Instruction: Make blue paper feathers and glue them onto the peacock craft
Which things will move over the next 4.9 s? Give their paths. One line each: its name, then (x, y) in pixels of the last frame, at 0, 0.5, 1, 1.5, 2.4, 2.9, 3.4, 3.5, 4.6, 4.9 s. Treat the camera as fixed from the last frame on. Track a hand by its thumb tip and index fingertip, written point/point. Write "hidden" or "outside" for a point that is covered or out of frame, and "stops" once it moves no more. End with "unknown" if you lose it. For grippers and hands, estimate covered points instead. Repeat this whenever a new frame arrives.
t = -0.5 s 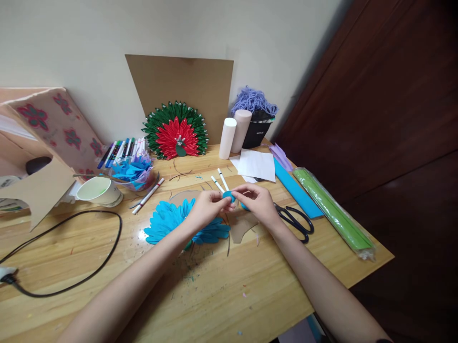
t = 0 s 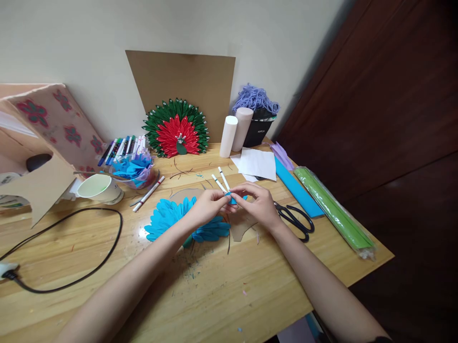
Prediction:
left hand: (236, 197)/(239, 203) (235, 196)/(237, 205) (236, 191)/(241, 202) (236, 192)/(240, 203) (235, 192)/(241, 199) (234, 191)/(235, 201) (236, 196)/(232, 200) (235, 197)/(231, 199) (232, 188)/(233, 203) (231, 195)/(232, 199)
right hand: (234, 195)/(230, 193) (236, 198)/(231, 197) (238, 195)/(233, 190) (241, 199)/(233, 197) (242, 197)/(235, 195) (240, 191)/(236, 190) (236, 195)/(234, 195) (236, 195)/(234, 196) (239, 197)/(234, 197) (239, 203)/(231, 200)

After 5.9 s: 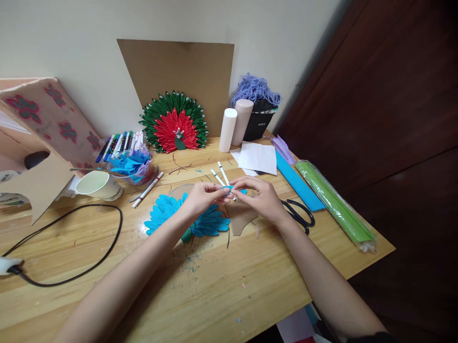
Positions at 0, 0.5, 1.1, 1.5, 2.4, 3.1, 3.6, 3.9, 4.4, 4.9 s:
left hand: (233, 189)/(233, 194) (235, 199)/(232, 197) (230, 194)/(230, 201) (229, 194)/(227, 203) (231, 191)/(230, 198) (233, 191)/(232, 199) (233, 192)/(234, 199) (234, 191)/(234, 198) (230, 189)/(235, 197) (230, 184)/(232, 195)

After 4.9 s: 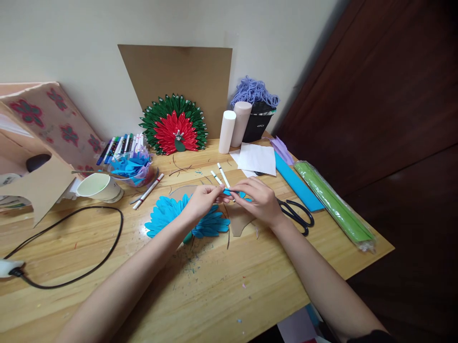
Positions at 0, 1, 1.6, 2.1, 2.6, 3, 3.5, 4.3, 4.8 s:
small blue paper feather: hidden hidden (254, 184) (238, 185) (229, 193) (228, 192) (226, 196) (225, 202) (227, 199)
left hand: (230, 185)/(232, 196) (227, 185)/(227, 194) (141, 150)/(138, 145) (226, 192)/(231, 185) (229, 189)/(230, 191) (232, 193)/(228, 194) (234, 197)/(230, 203) (233, 194)/(231, 203) (228, 195)/(226, 204)
right hand: (235, 195)/(228, 192) (234, 188)/(233, 189) (256, 181)/(252, 179) (241, 186)/(238, 188) (230, 196)/(229, 190) (230, 193)/(228, 185) (231, 193)/(229, 194) (233, 202)/(226, 200) (230, 195)/(228, 195)

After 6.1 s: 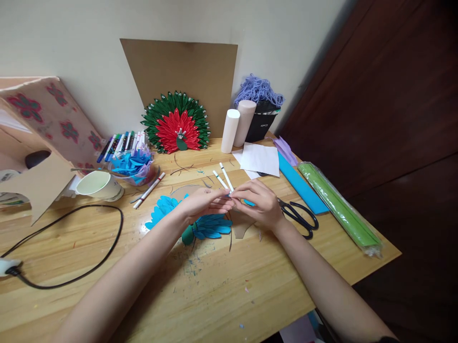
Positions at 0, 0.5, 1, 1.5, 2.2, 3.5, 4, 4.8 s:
left hand: (232, 189)/(234, 200) (232, 193)/(232, 198) (234, 194)/(230, 199) (232, 193)/(228, 202) (234, 196)/(234, 194) (235, 194)/(228, 187) (232, 200)/(238, 186) (236, 193)/(240, 195)
right hand: (236, 201)/(231, 198) (236, 200)/(232, 198) (236, 195)/(234, 195) (233, 195)/(236, 194) (234, 193)/(237, 190) (234, 193)/(236, 186) (236, 193)/(238, 187) (239, 191)/(235, 190)

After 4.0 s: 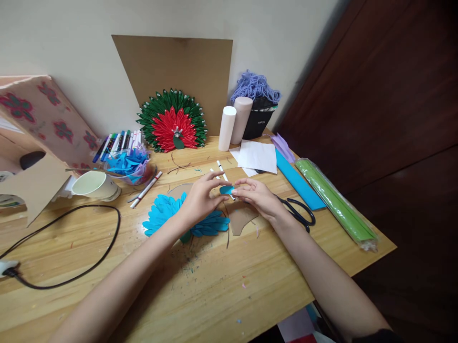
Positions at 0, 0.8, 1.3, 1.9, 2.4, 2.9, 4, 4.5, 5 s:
small blue paper feather: (227, 191) (229, 190) (218, 183) hidden hidden hidden hidden hidden hidden
small blue paper feather: (243, 191) (243, 191) (243, 191) (243, 192) (233, 189) (226, 191) (230, 195) (230, 192) (229, 190)
left hand: (228, 197)/(234, 184) (232, 190)/(236, 192) (217, 180)/(222, 188) (153, 158)/(151, 148) (230, 190)/(231, 192) (230, 193)/(231, 198) (227, 195)/(229, 200) (230, 190)/(231, 197) (230, 189)/(231, 196)
right hand: (232, 191)/(234, 185) (235, 188)/(231, 188) (237, 186)/(233, 184) (244, 191)/(245, 186) (235, 190)/(236, 188) (231, 190)/(228, 189) (233, 195)/(233, 194) (235, 191)/(233, 191) (232, 194)/(230, 193)

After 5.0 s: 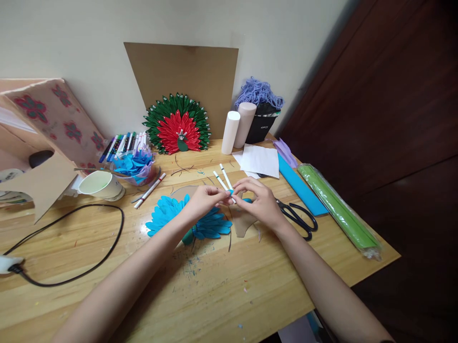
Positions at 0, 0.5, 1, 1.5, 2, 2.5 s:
left hand: (233, 192)/(234, 199) (234, 195)/(232, 205) (235, 199)/(231, 202) stops

